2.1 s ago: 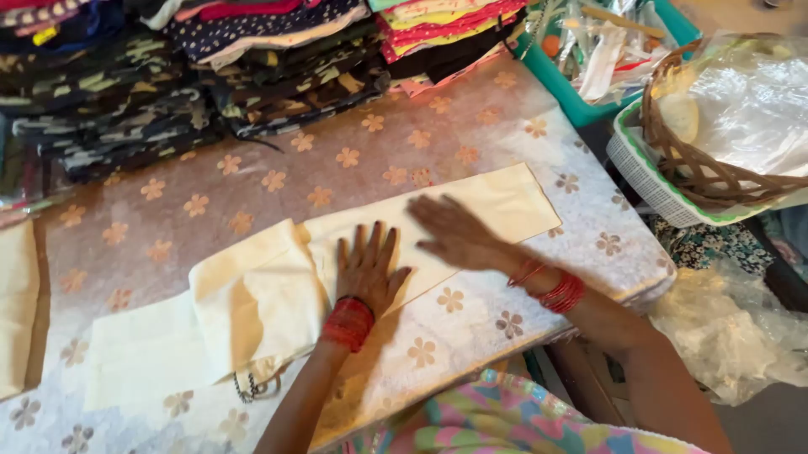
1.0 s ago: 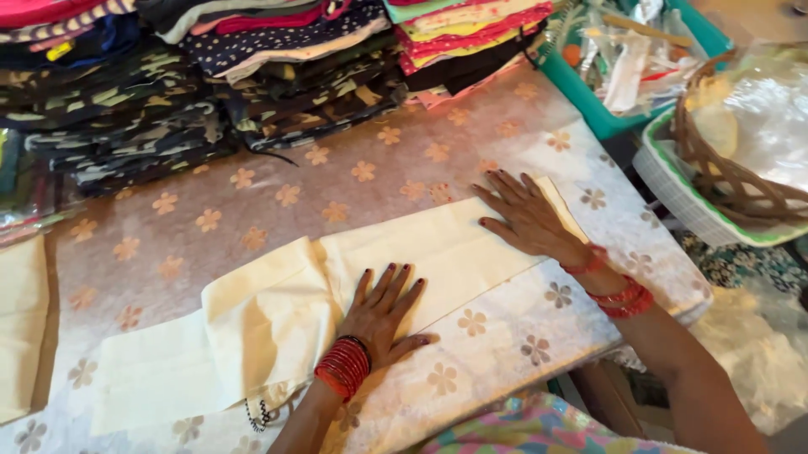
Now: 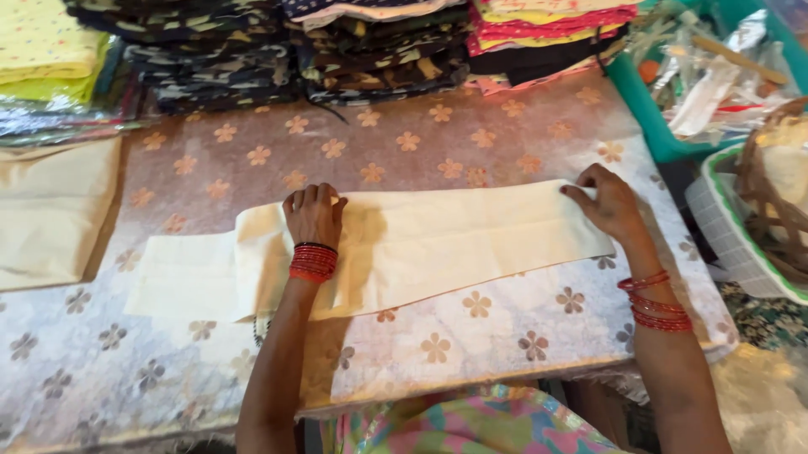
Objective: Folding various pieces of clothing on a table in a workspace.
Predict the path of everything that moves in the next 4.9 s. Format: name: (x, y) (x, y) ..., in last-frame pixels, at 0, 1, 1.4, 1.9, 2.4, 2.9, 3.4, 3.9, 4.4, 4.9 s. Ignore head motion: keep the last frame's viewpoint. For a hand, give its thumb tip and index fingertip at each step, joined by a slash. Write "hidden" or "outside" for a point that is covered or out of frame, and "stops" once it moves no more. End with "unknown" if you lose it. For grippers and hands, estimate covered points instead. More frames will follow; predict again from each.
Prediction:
left hand: (344, 201)/(333, 196) (304, 211)/(297, 192) (295, 211)/(286, 208) (296, 196)/(291, 174) (400, 276)/(383, 227) (362, 328)/(375, 301) (380, 328)/(382, 296) (307, 317)/(308, 313) (415, 242)/(415, 210) (424, 257)/(415, 218)
right hand: (563, 193)/(582, 186) (569, 194)/(588, 176) (575, 198)/(592, 180) (574, 198)/(597, 175) (560, 228)/(569, 192) (564, 221)/(573, 187) (557, 221)/(567, 187) (561, 221)/(571, 188) (438, 255)/(439, 213) (578, 213)/(591, 181)

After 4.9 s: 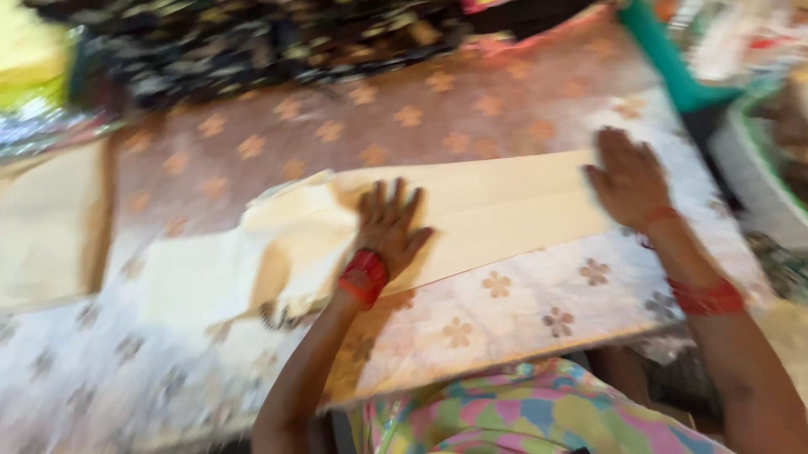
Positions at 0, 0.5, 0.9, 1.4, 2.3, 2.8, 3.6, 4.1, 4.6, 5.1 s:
cream drawstring trousers: (410, 227) (382, 220) (417, 222) (443, 220) (438, 212) (444, 214) (444, 214) (440, 223) (426, 108) (439, 183)
left hand: (429, 229)/(417, 189) (178, 279)/(115, 296) (249, 200)/(231, 215) (372, 194)/(367, 171) (292, 255)/(268, 235) (426, 211)/(415, 170) (341, 172)/(332, 154) (307, 208)/(292, 186) (211, 106)/(195, 102) (280, 261)/(282, 259)
right hand: (590, 170)/(603, 135) (580, 168)/(592, 128) (590, 163)/(603, 127) (603, 167)/(562, 168) (606, 186)/(627, 156) (453, 208)/(456, 163) (594, 154)/(593, 133) (587, 173)/(590, 159) (642, 74)/(659, 56) (618, 176)/(619, 166)

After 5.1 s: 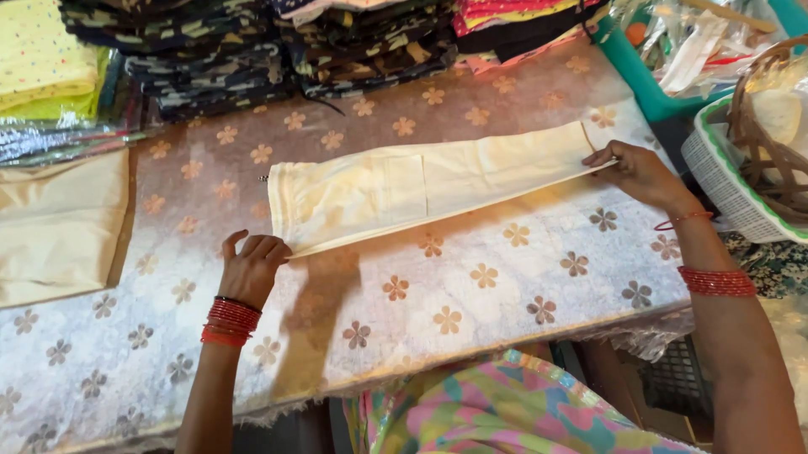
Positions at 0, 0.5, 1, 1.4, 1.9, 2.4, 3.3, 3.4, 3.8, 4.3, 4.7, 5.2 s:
cream drawstring trousers: (429, 184) (434, 225) stops
left hand: (283, 258)/(284, 256) (282, 314)/(285, 303) (420, 238)/(412, 200) (375, 256)/(348, 219) (305, 195)/(297, 196) (312, 191)/(316, 165) (334, 197)/(333, 170) (352, 195)/(344, 158) (388, 227)/(367, 189) (361, 232)/(333, 196) (426, 269)/(416, 226) (341, 318)/(337, 280)
right hand: (596, 178)/(597, 169) (629, 218)/(601, 207) (471, 231)/(468, 188) (557, 188)/(569, 153) (557, 191)/(569, 156) (545, 192)/(559, 151) (405, 269)/(378, 246) (404, 258)/(382, 232) (418, 219)/(411, 183) (563, 173)/(576, 139) (449, 234)/(449, 192) (580, 200)/(586, 165)

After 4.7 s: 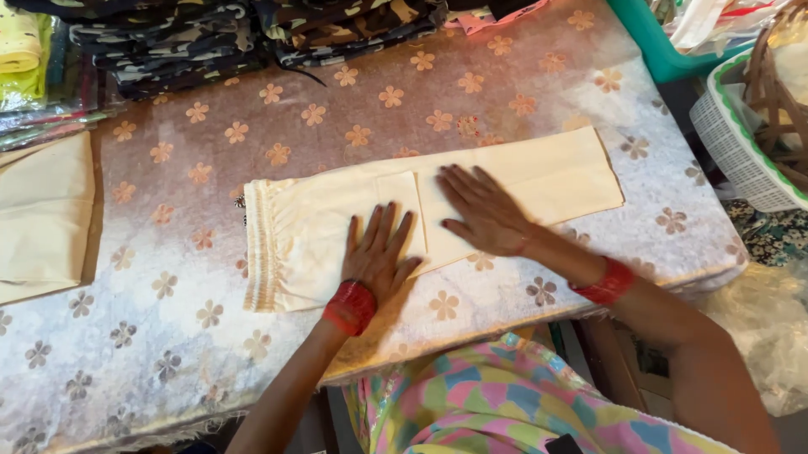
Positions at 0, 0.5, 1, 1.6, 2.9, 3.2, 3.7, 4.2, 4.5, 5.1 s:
cream drawstring trousers: (423, 214) (423, 214) (438, 212) (435, 271) (425, 210) stops
left hand: (419, 259)/(407, 214) (330, 314)/(324, 275) (271, 283)/(282, 264) (161, 301)/(173, 284) (349, 243)/(316, 196) (345, 256)/(301, 199) (403, 228)/(394, 182) (306, 185)/(296, 172) (283, 194)/(273, 190) (271, 192)/(264, 193)
right hand: (442, 222)/(441, 176) (582, 181)/(589, 142) (471, 274)/(464, 218) (646, 183)/(647, 181) (537, 182)/(549, 138) (559, 173)/(572, 132) (473, 188)/(474, 145) (565, 148)/(575, 112) (571, 152)/(577, 132) (570, 157)/(574, 128)

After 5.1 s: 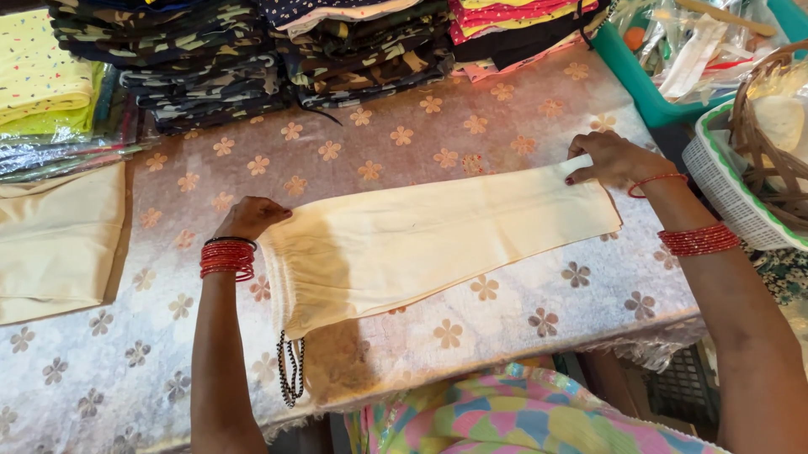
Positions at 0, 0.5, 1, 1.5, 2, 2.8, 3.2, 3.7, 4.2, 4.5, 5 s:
cream drawstring trousers: (432, 237) (429, 240) (433, 242) (430, 243) (427, 236) (445, 223) (441, 222) (441, 220) (441, 222) (442, 222) (394, 118)
left hand: (289, 214)/(282, 215) (274, 214)/(277, 212) (276, 211)/(275, 213) (276, 212)/(275, 212) (270, 213)/(271, 212) (276, 212)/(276, 205) (284, 224)/(277, 212) (287, 234)/(282, 213) (287, 233)/(280, 217) (283, 233)/(278, 216) (202, 136)/(174, 125)
right hand: (570, 185)/(573, 159) (428, 216)/(425, 213) (419, 225)/(421, 224) (418, 222)/(422, 218) (667, 342)/(657, 346) (570, 178)/(570, 157) (568, 174)/(573, 157) (570, 176)/(576, 160) (568, 177)/(573, 158) (570, 175)/(575, 159) (585, 77)/(599, 66)

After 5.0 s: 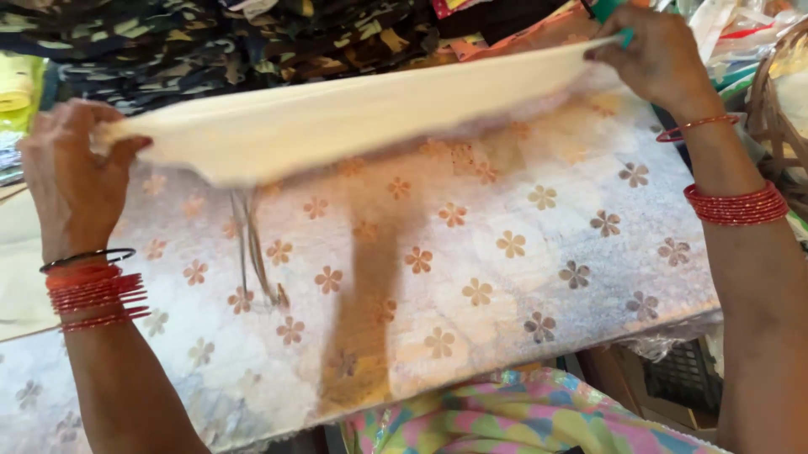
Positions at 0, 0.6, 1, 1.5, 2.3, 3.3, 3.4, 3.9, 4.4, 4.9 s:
cream drawstring trousers: (366, 113) (413, 209) (422, 262) (422, 262) (422, 262) (422, 253) (425, 253) (369, 292) (375, 270) (369, 270)
left hand: (149, 138)/(113, 127) (237, 287)/(239, 280) (271, 349)/(261, 328) (312, 237)/(304, 206) (392, 279)/(372, 232) (382, 257)/(381, 224) (410, 249)/(414, 221) (421, 224)/(428, 201) (378, 252)/(341, 208) (419, 269)/(390, 225)
right hand: (592, 54)/(608, 40) (602, 179)/(597, 169) (632, 225)/(616, 216) (529, 227)/(526, 181) (481, 251)/(480, 205) (578, 213)/(615, 199) (585, 206)/(613, 198) (465, 251)/(448, 227) (493, 223)/(493, 197) (455, 251)/(455, 205)

